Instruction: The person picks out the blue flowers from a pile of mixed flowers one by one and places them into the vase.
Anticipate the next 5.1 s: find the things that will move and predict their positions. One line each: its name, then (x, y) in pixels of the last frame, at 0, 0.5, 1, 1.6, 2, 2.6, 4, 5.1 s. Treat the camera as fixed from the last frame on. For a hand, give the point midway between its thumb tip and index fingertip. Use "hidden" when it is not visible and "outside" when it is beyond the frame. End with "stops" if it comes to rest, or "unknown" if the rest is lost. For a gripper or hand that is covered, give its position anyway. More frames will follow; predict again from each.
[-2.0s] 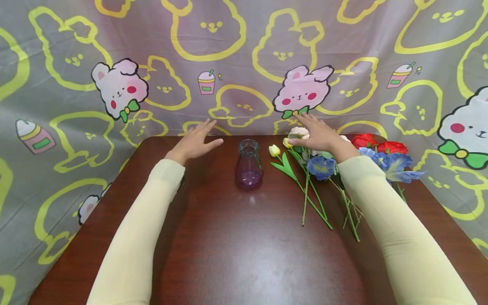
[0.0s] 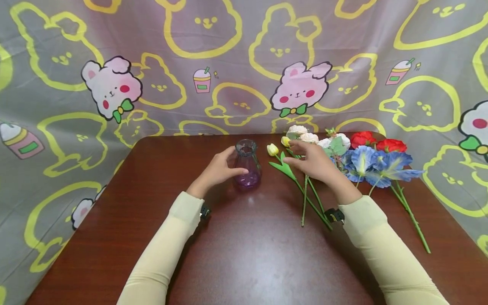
white rose sprig with green leaves: (336, 152) (336, 152) (336, 152) (336, 152) (331, 152) (332, 152) (331, 142) (281, 142)
right hand: (286, 152) (321, 150) (340, 170) (342, 193) (343, 194) (348, 193) (347, 180) (301, 179)

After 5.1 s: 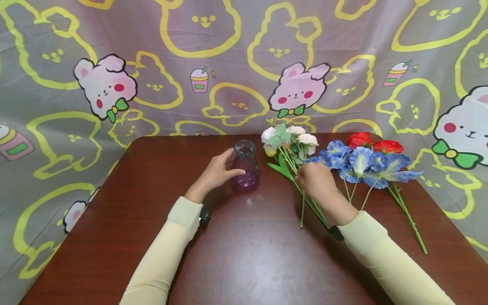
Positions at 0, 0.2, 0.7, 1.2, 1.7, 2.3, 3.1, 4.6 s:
white rose sprig with green leaves: (280, 143) (278, 146) (279, 150) (278, 153) stops
blue iris flower: (390, 169) (390, 169) (390, 169) (390, 169) (390, 169) (390, 169) (390, 169) (394, 151)
right hand: (300, 181) (299, 182) (299, 185) (296, 188) (296, 192) (326, 180) (369, 193) (371, 188)

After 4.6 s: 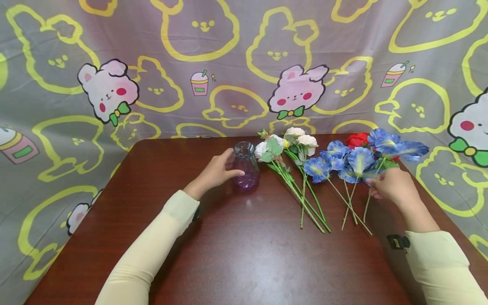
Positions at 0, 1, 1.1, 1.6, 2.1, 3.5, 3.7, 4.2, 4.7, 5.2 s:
blue iris flower: (392, 150) (347, 106) (340, 103) (301, 98) (268, 97) (230, 113) (225, 108) (203, 84) (182, 72) (202, 87)
left hand: (242, 162) (243, 161) (243, 161) (243, 160) (236, 147) (239, 134) (235, 129) (219, 108) (206, 95) (219, 111)
right hand: (370, 187) (331, 153) (325, 151) (294, 146) (267, 145) (240, 158) (241, 156) (254, 148) (252, 157) (246, 166)

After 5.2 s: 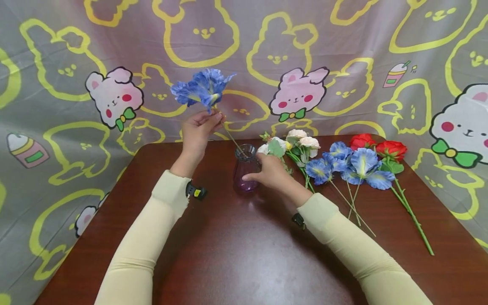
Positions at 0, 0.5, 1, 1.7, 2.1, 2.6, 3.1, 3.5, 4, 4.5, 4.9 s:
blue iris flower: (203, 92) (222, 108) (229, 115) (239, 121) (244, 125) stops
left hand: (220, 114) (232, 128) (237, 133) (244, 138) (246, 142) (246, 143) (239, 140) (237, 149) (242, 162) stops

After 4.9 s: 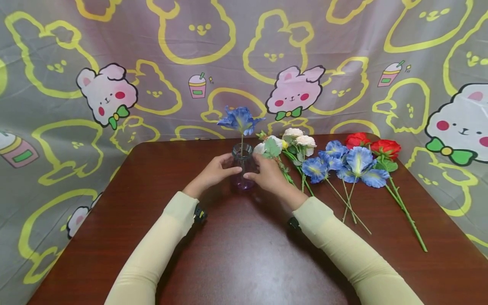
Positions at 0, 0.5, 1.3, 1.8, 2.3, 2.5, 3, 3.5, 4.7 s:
blue iris flower: (316, 170) (316, 170) (316, 170) (316, 170) (316, 170) (316, 170) (316, 171) (319, 163) (323, 122)
right hand: (247, 164) (256, 160) (321, 152) (335, 180) (335, 192) (334, 194) (335, 196) (337, 190) (325, 152)

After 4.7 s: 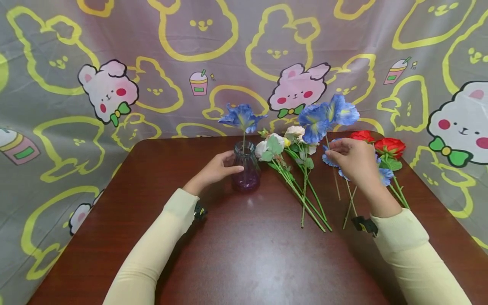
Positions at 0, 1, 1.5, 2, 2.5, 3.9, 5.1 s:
blue iris flower: (326, 119) (277, 91) (240, 105) (221, 121) (219, 126) (186, 88) (197, 113)
left hand: (241, 160) (237, 157) (229, 146) (229, 145) (225, 145) (203, 110) (210, 130)
right hand: (328, 150) (277, 131) (249, 139) (233, 151) (229, 156) (256, 148) (247, 157)

